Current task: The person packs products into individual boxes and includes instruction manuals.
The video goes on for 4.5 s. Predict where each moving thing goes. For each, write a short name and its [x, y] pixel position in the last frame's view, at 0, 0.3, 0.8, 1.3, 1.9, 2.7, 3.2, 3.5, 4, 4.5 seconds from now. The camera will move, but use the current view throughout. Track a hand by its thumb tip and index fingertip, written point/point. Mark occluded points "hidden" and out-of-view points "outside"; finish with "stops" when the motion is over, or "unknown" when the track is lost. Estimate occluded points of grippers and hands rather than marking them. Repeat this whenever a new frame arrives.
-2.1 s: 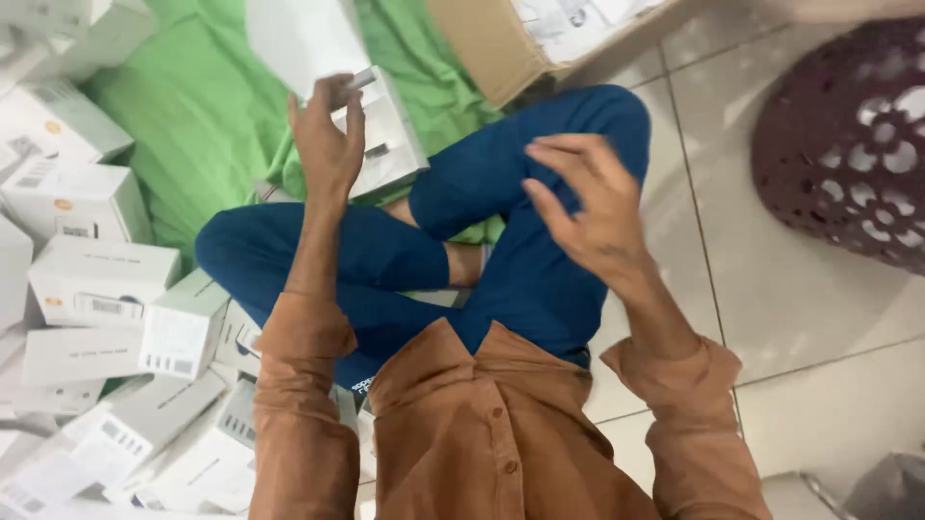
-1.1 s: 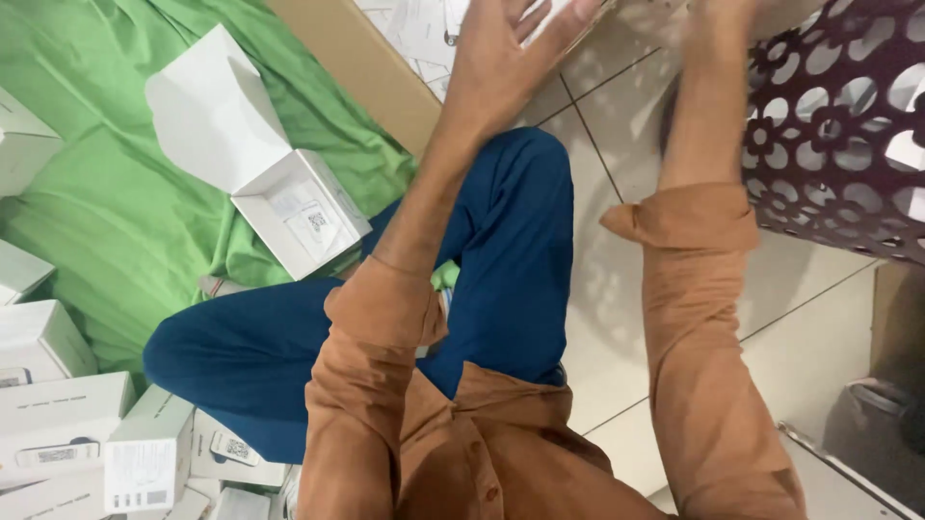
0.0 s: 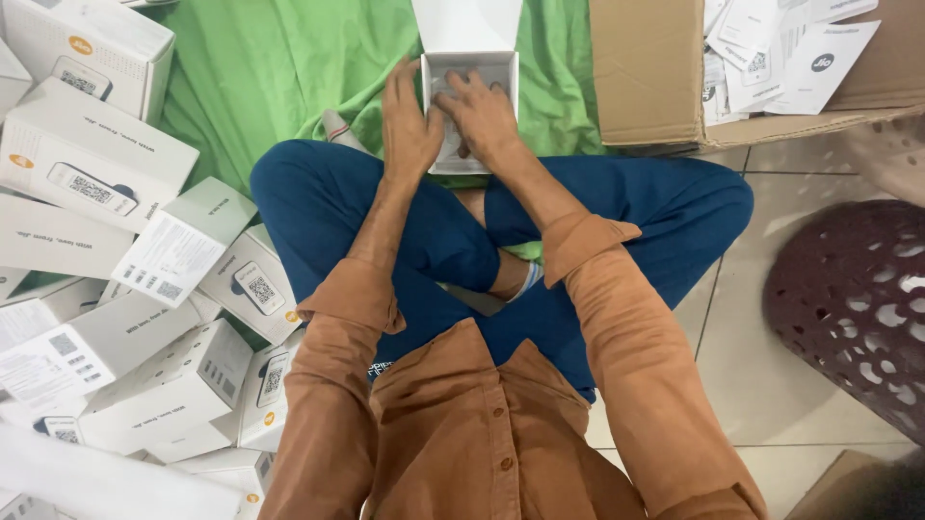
white product box with blue oval seal: [471, 113] [478, 107] [474, 113] [476, 108] [518, 102] [518, 102] [518, 102] [518, 102] [528, 74] [521, 113]
bundle of white instruction leaflets: [470, 124] [470, 121] [468, 125] [470, 142] [670, 166] [814, 113] [753, 61] hidden hidden hidden
left hand: [430, 105]/[417, 62] [432, 101]/[422, 64] [422, 94]/[411, 70] [427, 97]/[411, 64] [654, 181]/[674, 118] [817, 100]/[818, 70] [757, 54]/[761, 43] [454, 13]/[450, 2] [481, 49]/[478, 9] [501, 119]/[468, 75]
right hand: [460, 147]/[433, 95] [470, 149]/[453, 115] [458, 139]/[460, 84] [471, 148]/[468, 108] [674, 173]/[688, 152] [845, 116]/[840, 98] [733, 76]/[726, 51] outside [582, 47]/[582, 13] [577, 136]/[567, 97]

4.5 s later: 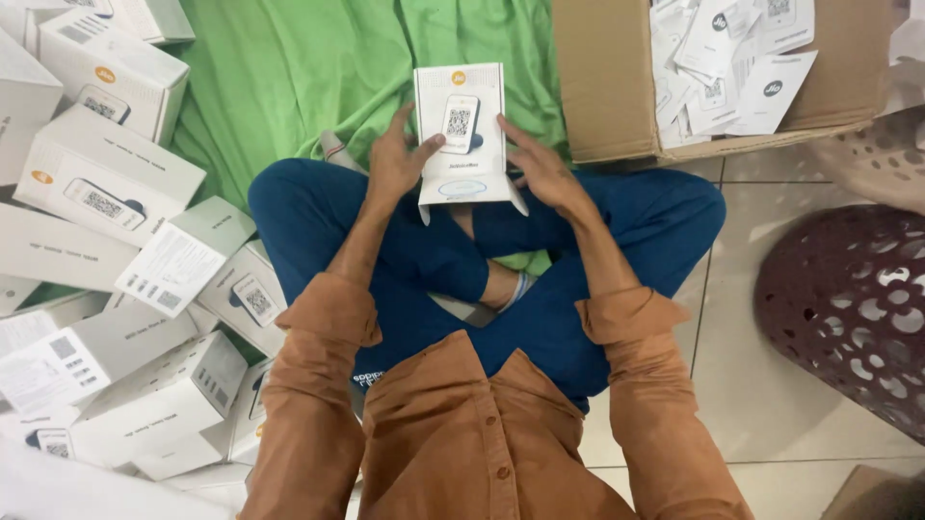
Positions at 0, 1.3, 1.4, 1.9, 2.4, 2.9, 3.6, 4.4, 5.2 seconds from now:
white product box with blue oval seal: [462, 133] [477, 149] [479, 153] [483, 155] [448, 161] hidden hidden hidden hidden
white product box with QR picture: [185, 257] [185, 257] [185, 257] [185, 257] [185, 257] [185, 257] [156, 250] [481, 154] [399, 99]
left hand: [441, 137]/[409, 97] [437, 163]/[425, 136] [430, 157]/[423, 139] [425, 171]/[418, 156] [419, 166]/[397, 123] [227, 26]/outside [53, 314]/[17, 295] [441, 204]/[413, 141] [393, 125]/[405, 102]
right hand: [511, 153]/[501, 118] [513, 198]/[522, 133] [512, 196]/[525, 132] [511, 195]/[520, 130] [464, 210]/[468, 137] outside [185, 264]/[90, 250] [515, 158]/[505, 97] [455, 178]/[443, 157]

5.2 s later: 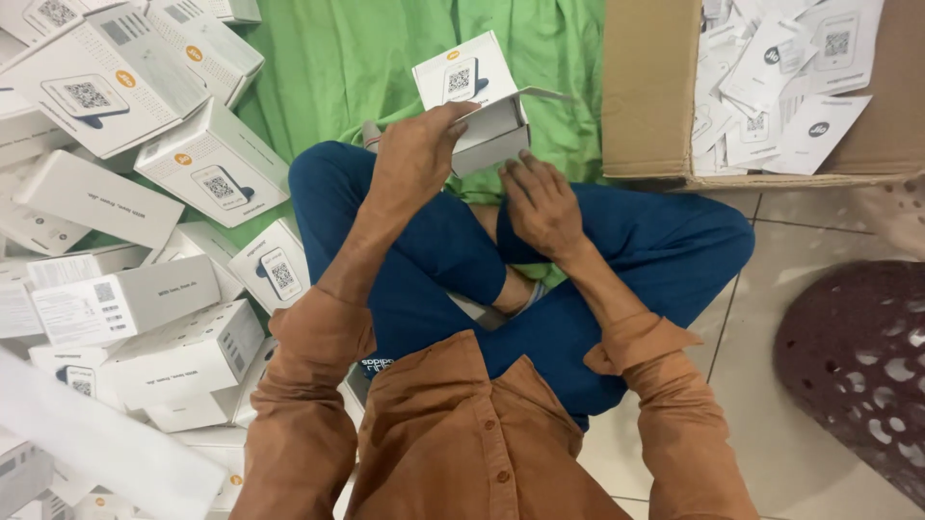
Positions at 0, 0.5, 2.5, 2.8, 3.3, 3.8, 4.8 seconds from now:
white product box with QR picture: [471, 104] [488, 127] [509, 160] [509, 160] [495, 125] [486, 112] [486, 112]
white cardboard cover insert with hole: hidden [485, 122] outside hidden hidden hidden hidden
folded white cardboard inner tray: hidden hidden [482, 135] [482, 135] [492, 125] [644, 213] [918, 268]
right hand: [512, 188]/[504, 165] [478, 189]/[491, 139] outside [905, 490]/outside [501, 124]/[496, 97] [690, 230]/[742, 198] [861, 310]/outside

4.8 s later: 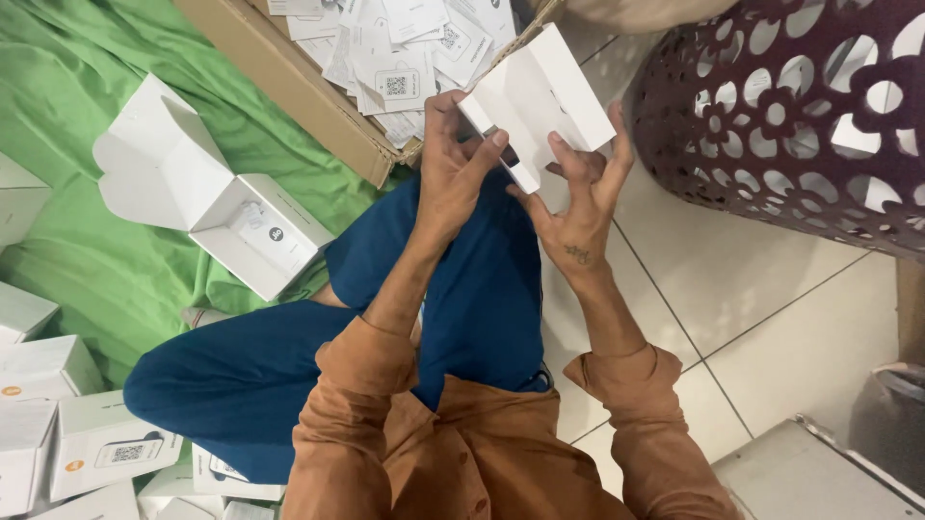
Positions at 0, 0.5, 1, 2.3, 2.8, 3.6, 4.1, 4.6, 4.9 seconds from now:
white product box with QR picture: [260, 235] [260, 235] [260, 235] [260, 235] [260, 235] [269, 217] [247, 218] [244, 221] [243, 210]
bundle of white instruction leaflets: [269, 234] [269, 234] [269, 234] [290, 244] [390, 72] hidden hidden hidden hidden
left hand: [502, 136]/[468, 92] [511, 131]/[483, 93] [428, 119]/[417, 115] [213, 270]/[194, 247] [357, 101]/[327, 62] [167, 253]/[152, 245] [170, 295]/[160, 268] [160, 315]/[127, 285] [150, 298]/[122, 271]
right hand: [510, 188]/[551, 132] [520, 179]/[547, 138] [526, 135]/[536, 87] [257, 275]/[230, 263] [339, 100]/[330, 29] [232, 210]/[208, 199] [261, 256]/[228, 217] [255, 261]/[228, 236] [243, 247]/[230, 229]

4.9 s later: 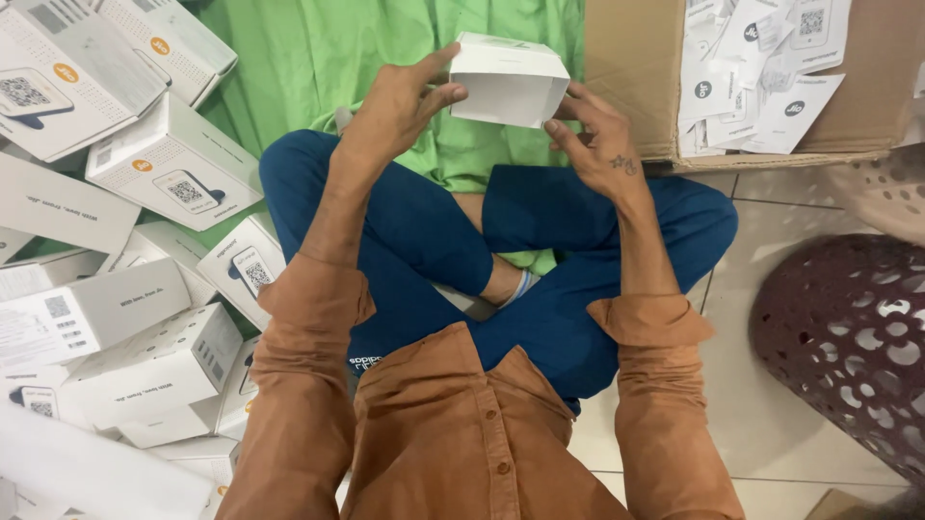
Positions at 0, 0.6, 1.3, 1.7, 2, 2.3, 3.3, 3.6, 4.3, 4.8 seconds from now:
white product box with QR picture: [173, 162] [173, 162] [173, 162] [173, 162] [173, 162] [138, 182] [358, 51] [518, 120] [501, 137] [477, 132]
left hand: [461, 89]/[455, 43] [471, 82]/[460, 41] [482, 97]/[458, 23] outside [61, 170]/[25, 174] [68, 180]/[67, 184] [303, 153]/[270, 96] [474, 152]/[459, 109] [513, 234]/[511, 199] [489, 175]/[480, 114]
right hand: [552, 124]/[551, 100] [553, 120]/[567, 57] [533, 120]/[565, 27] outside [162, 178]/[139, 84] [117, 195]/[127, 92] [393, 115]/[414, 40] [564, 149]/[563, 113] [584, 114]/[571, 100] [588, 96]/[613, 43]

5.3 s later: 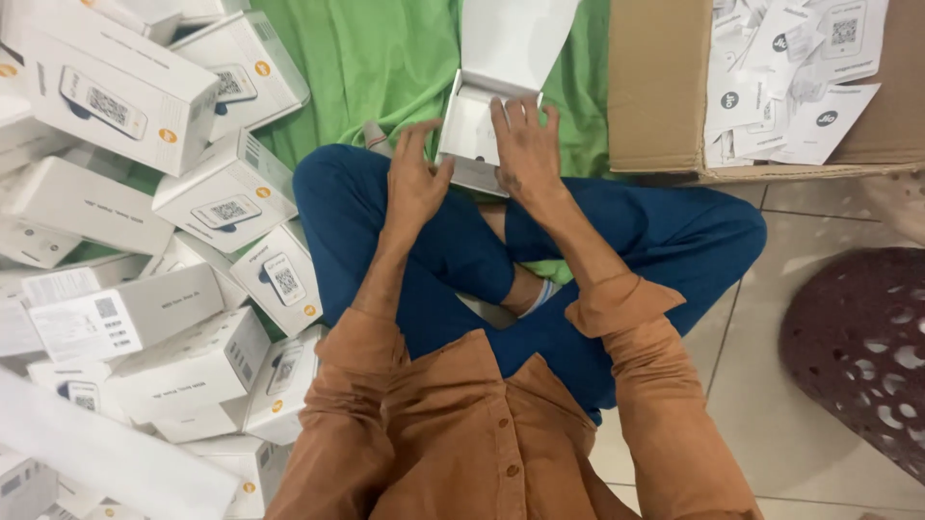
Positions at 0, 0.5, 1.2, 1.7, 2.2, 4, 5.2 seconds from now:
white product box with QR picture: [488, 133] [510, 143] [601, 215] [601, 215] [523, 171] [597, 194] [597, 194]
white cardboard cover insert with hole: [481, 133] [574, 193] outside outside hidden hidden hidden
small white sachet: hidden hidden hidden hidden hidden [892, 286] [751, 289]
left hand: [450, 161]/[438, 121] [545, 205]/[547, 111] outside outside [527, 162]/[534, 136] unknown
right hand: [502, 170]/[497, 102] [576, 242]/[599, 155] outside outside outside outside [735, 282]/[748, 275]

